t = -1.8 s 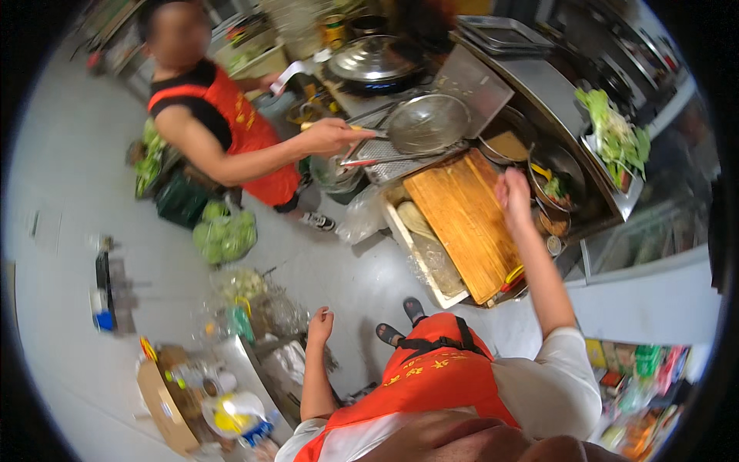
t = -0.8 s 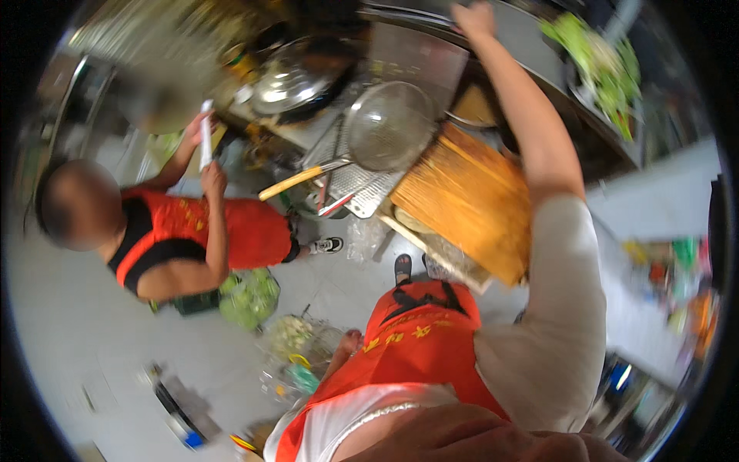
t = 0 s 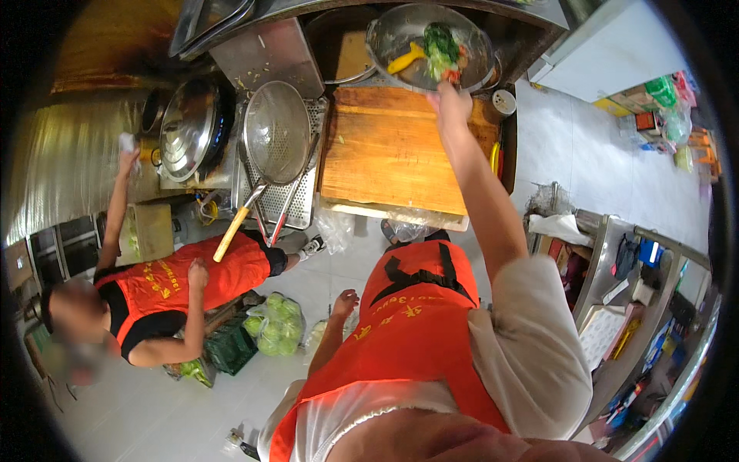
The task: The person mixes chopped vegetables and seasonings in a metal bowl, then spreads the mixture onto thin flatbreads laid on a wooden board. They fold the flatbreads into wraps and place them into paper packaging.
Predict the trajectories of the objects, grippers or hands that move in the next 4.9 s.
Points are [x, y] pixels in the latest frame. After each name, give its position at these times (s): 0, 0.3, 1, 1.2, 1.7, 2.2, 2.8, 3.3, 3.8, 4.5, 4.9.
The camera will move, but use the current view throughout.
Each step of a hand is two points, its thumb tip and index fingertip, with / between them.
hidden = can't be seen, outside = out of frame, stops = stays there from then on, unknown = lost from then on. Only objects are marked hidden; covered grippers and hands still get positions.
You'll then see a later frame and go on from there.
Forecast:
round steel mixing bowl: [431, 49] [418, 134] [413, 148] [413, 148] [413, 148] [409, 149] [417, 155] [421, 155] [417, 161] [394, 159] [408, 156]
yellow-handled basting brush: [406, 59] [406, 59] [399, 182] [446, 179] [534, 182] [460, 146] [469, 160] [473, 163] [470, 168] [435, 165] [450, 163]
red and yellow scissors: [497, 158] [497, 158] [497, 158] [497, 158] [502, 181] [392, 162] [392, 179] [381, 183] [399, 182] [357, 199] [351, 184]
left hand: [353, 291]/[354, 290] [353, 219]/[352, 215] [389, 206]/[384, 198] [445, 244]/[448, 233] [502, 192]/[497, 183] [382, 165]/[372, 168] [373, 189]/[372, 172] [370, 191]/[367, 182] [397, 189]/[395, 174] [354, 195]/[350, 189] [350, 197]/[343, 193]
right hand: [442, 82]/[448, 83] [443, 182]/[445, 173] [423, 197]/[415, 201] [438, 192]/[433, 192] [515, 190]/[512, 186] [450, 157]/[454, 157] [451, 172]/[450, 172] [455, 173]/[453, 168] [449, 179]/[449, 177] [418, 177]/[420, 172] [427, 180]/[422, 175]

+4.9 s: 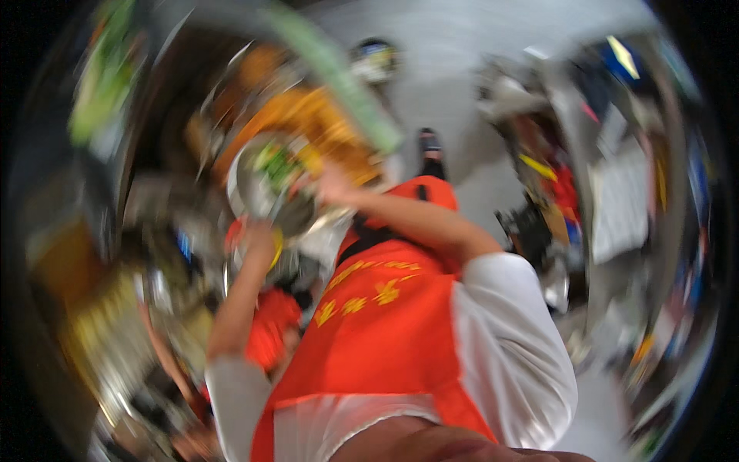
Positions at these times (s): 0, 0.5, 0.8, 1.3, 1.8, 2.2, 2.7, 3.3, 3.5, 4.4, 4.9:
round steel mixing bowl: [275, 182] [275, 187] [272, 190] [273, 188] [267, 187] [269, 188] [274, 194] [272, 200] stops
yellow-handled basting brush: [309, 158] [329, 137] [326, 137] [326, 142] [326, 162] [327, 162] [326, 150] stops
red and yellow scissors: [266, 229] [290, 234] [287, 232] [281, 233] [305, 218] [297, 229] [283, 226] [297, 216] [286, 222] [297, 216] [296, 215]
left hand: [275, 236]/[271, 236] [289, 232]/[285, 225] [291, 234]/[287, 225] [282, 235]/[278, 229] [320, 228]/[316, 220] [309, 244]/[305, 240] [291, 231]/[284, 224] [305, 218]/[299, 212] [293, 225]/[286, 217] [306, 219]/[297, 210] [303, 217]/[294, 201]
right hand: [309, 183]/[305, 182] [325, 158]/[325, 155] [322, 158]/[322, 155] [322, 162]/[323, 157] [316, 180]/[314, 178] [316, 180]/[316, 175] [319, 170]/[321, 166] [320, 172]/[321, 168] [321, 171]/[323, 168] [323, 174]/[323, 169] [323, 178]/[324, 171]

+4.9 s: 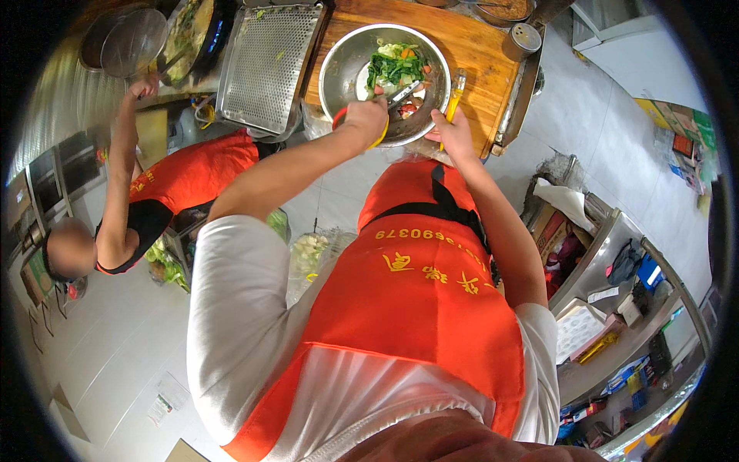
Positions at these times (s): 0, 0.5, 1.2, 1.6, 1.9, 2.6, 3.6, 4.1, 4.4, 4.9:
red and yellow scissors: [375, 111] [358, 115] [366, 118] [371, 107] [380, 102] [351, 91] [347, 102] [354, 97] [343, 97] [379, 99]
left hand: [374, 118]/[378, 97] [350, 123]/[352, 111] [360, 129]/[357, 116] [364, 111]/[361, 100] [378, 107]/[373, 96] [351, 99]/[347, 84] [345, 115]/[337, 100] [359, 111]/[355, 97] [352, 106]/[348, 93] [368, 109]/[365, 98]

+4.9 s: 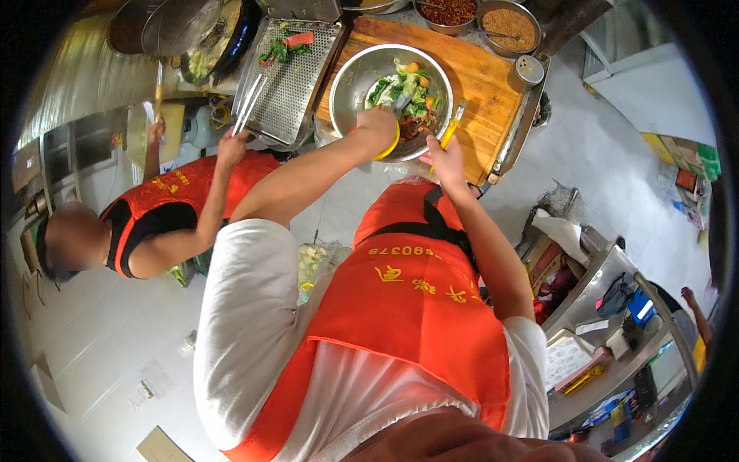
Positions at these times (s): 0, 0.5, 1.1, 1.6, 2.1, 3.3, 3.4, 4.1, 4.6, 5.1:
round steel mixing bowl: [390, 103] [396, 103] [393, 101] [392, 103] [394, 102] [389, 105] [390, 104] [402, 94] [389, 82] [363, 68]
yellow-handled basting brush: [453, 128] [457, 127] [454, 127] [454, 129] [453, 130] [449, 128] [451, 128] [461, 131] [474, 156] [590, 304]
red and yellow scissors: [387, 120] [370, 127] [344, 108] [360, 126] [324, 113] [336, 103] [342, 119] [341, 137] [348, 131] [319, 117]
left hand: [375, 129]/[374, 118] [361, 135]/[360, 122] [349, 122]/[348, 111] [352, 137]/[357, 120] [327, 129]/[328, 118] [336, 123]/[338, 106] [336, 127]/[339, 110] [341, 150]/[341, 145] [357, 123]/[361, 123] [326, 103]/[327, 110]
right hand: [429, 137]/[432, 132] [435, 134]/[436, 130] [431, 136]/[432, 130] [431, 134]/[433, 129] [430, 135]/[434, 130] [427, 136]/[430, 132] [426, 136]/[430, 133] [435, 136]/[439, 131] [466, 171]/[474, 164] [576, 302]/[578, 307]

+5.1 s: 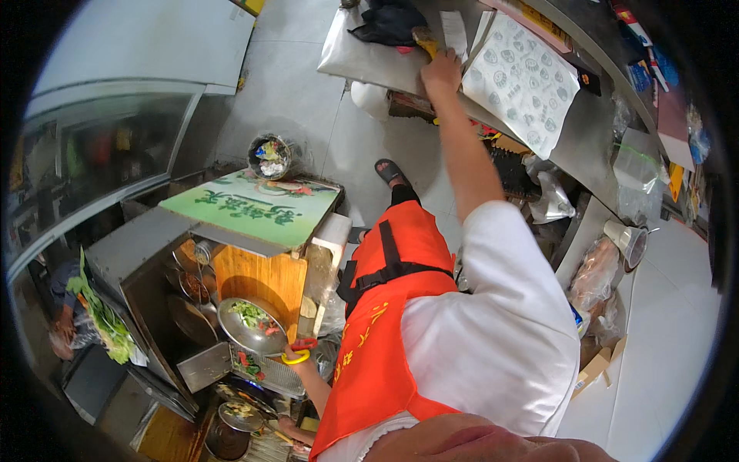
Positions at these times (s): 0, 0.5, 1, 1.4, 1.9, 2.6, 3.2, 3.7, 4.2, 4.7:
round steel mixing bowl: [253, 326] [253, 329] [250, 332] [249, 327] [244, 324] [244, 324] [245, 315] [240, 299] stops
yellow-handled basting brush: [427, 43] [398, 32] [400, 41] [406, 69] [425, 63] [290, 141] [269, 279] [277, 254] [274, 250] [273, 249]
red and yellow scissors: [294, 349] [303, 355] [295, 352] [290, 347] [310, 351] [277, 268] [250, 273] stops
left hand: [282, 345]/[289, 343] [297, 348]/[302, 347] [289, 341]/[296, 340] [283, 336]/[290, 336] [307, 339]/[311, 340] [285, 266]/[279, 265] [256, 334]/[255, 338] [202, 241]/[202, 241] [199, 251]/[202, 244] [200, 251]/[201, 246]
right hand: [430, 67]/[439, 57] [405, 54]/[410, 31] [408, 59]/[412, 38] [421, 87]/[418, 65] [425, 74]/[423, 62] [294, 155]/[282, 138] [274, 287]/[268, 274] [278, 270]/[281, 265] [275, 267]/[277, 260] [277, 267]/[276, 259]

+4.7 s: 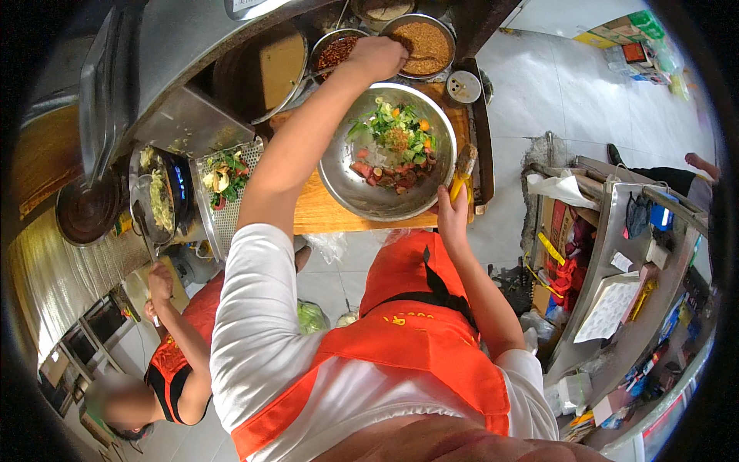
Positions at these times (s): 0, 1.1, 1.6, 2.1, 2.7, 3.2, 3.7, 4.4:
round steel mixing bowl: [387, 151] [388, 158] [385, 159] [385, 157] [381, 155] [368, 146] [367, 145] [347, 143]
yellow-handled basting brush: [461, 176] [450, 183] [449, 175] [454, 173] [444, 176] [477, 180] [281, 115] [281, 70]
small metal seasoning spoon: [417, 58] hidden [398, 55] stops
steel spice shaker: [463, 88] [463, 88] [381, 92] [331, 112] [337, 118] [464, 70] [463, 78] [463, 78]
left hand: [400, 61]/[399, 58] [452, 72]/[447, 46] [399, 126]/[367, 79] [376, 136]/[356, 104] [380, 137]/[356, 106] [471, 84]/[444, 56] [285, 133]/[282, 129] [274, 85]/[282, 83]
right hand: [441, 187]/[443, 180] [432, 190]/[435, 185] [429, 185]/[430, 181] [434, 181]/[436, 174] [425, 180]/[427, 171] [459, 192]/[455, 190] [423, 179]/[435, 159] [393, 171]/[400, 153]

